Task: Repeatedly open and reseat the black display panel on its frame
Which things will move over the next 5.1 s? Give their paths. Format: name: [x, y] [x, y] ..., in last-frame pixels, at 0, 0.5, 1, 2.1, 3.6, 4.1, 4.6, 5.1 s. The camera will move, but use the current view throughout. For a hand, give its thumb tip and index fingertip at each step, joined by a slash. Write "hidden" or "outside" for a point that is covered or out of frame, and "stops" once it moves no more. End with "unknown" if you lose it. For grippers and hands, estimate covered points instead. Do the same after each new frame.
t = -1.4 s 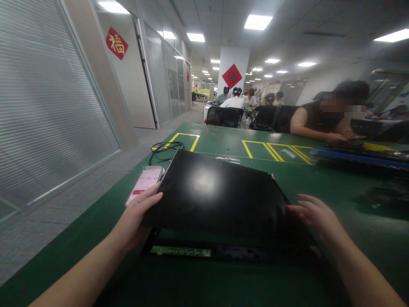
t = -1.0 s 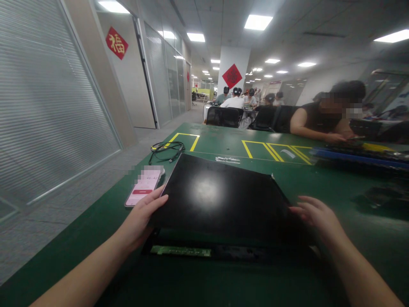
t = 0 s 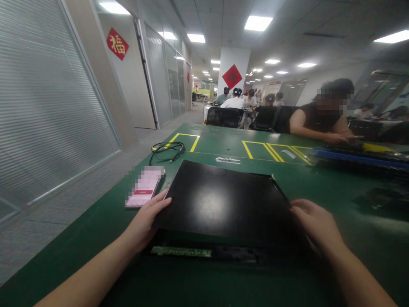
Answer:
left hand: [177, 198]/[179, 189] [179, 201]/[180, 190] [178, 200]/[179, 185] [177, 200]/[175, 185] [174, 211]/[177, 199] stops

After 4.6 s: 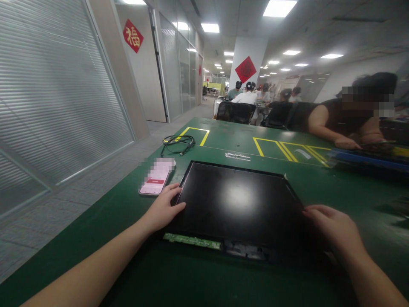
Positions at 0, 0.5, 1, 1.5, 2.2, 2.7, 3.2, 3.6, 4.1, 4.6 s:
left hand: [185, 202]/[185, 192] [185, 203]/[186, 192] [185, 219]/[192, 199] [180, 233]/[196, 216] [181, 230]/[196, 210] [180, 202]/[184, 190] [183, 194]/[187, 179] [186, 193]/[185, 183] [194, 202]/[192, 185] [191, 198]/[189, 181]
right hand: [307, 208]/[305, 213] [307, 208]/[304, 213] [304, 208]/[299, 211] [290, 212]/[284, 208] [294, 210]/[289, 209] [302, 211]/[301, 210] [301, 211]/[300, 211] [302, 212]/[301, 210] [299, 211]/[299, 209] [299, 211]/[298, 209]

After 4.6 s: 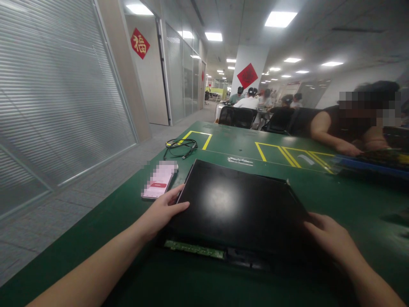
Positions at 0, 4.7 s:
black display panel: [238, 206] [340, 209]
left hand: [193, 202]/[191, 185] [195, 267]/[210, 223]
right hand: [303, 218]/[301, 216] [356, 231]/[370, 231]

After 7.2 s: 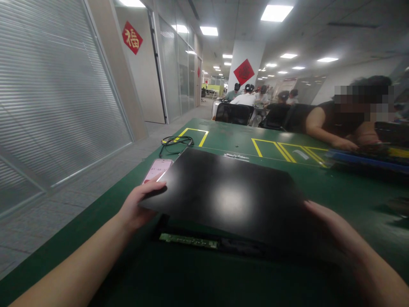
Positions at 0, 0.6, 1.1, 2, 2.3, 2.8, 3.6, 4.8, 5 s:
black display panel: [234, 196] [223, 189] [229, 194] stops
left hand: [172, 186]/[176, 167] [174, 183]/[174, 163] [186, 193]/[185, 172] [190, 195]/[191, 175] [191, 196]/[191, 179] [189, 197]/[181, 184] stops
right hand: [298, 206]/[293, 203] [297, 207]/[296, 197] [307, 208]/[305, 202] [303, 208]/[301, 208] [303, 209]/[300, 210] stops

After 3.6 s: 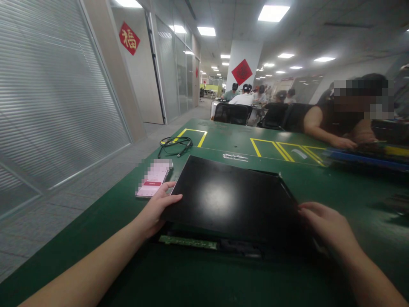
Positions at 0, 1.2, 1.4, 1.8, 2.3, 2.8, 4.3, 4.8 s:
left hand: [188, 197]/[180, 184] [188, 198]/[180, 184] [188, 198]/[180, 184] [186, 200]/[180, 183] [186, 198]/[184, 180] [187, 199]/[185, 190] [181, 201]/[182, 194] [184, 209]/[184, 192]

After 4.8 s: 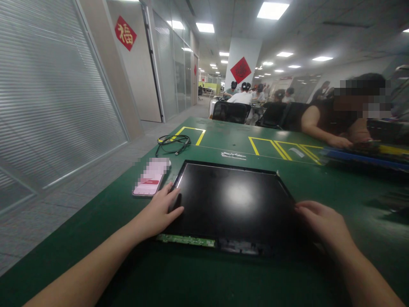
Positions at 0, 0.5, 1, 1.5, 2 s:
left hand: [182, 207]/[182, 191] [173, 230]/[189, 209] [172, 230]/[190, 214] [174, 229]/[191, 216] [178, 225]/[189, 205]

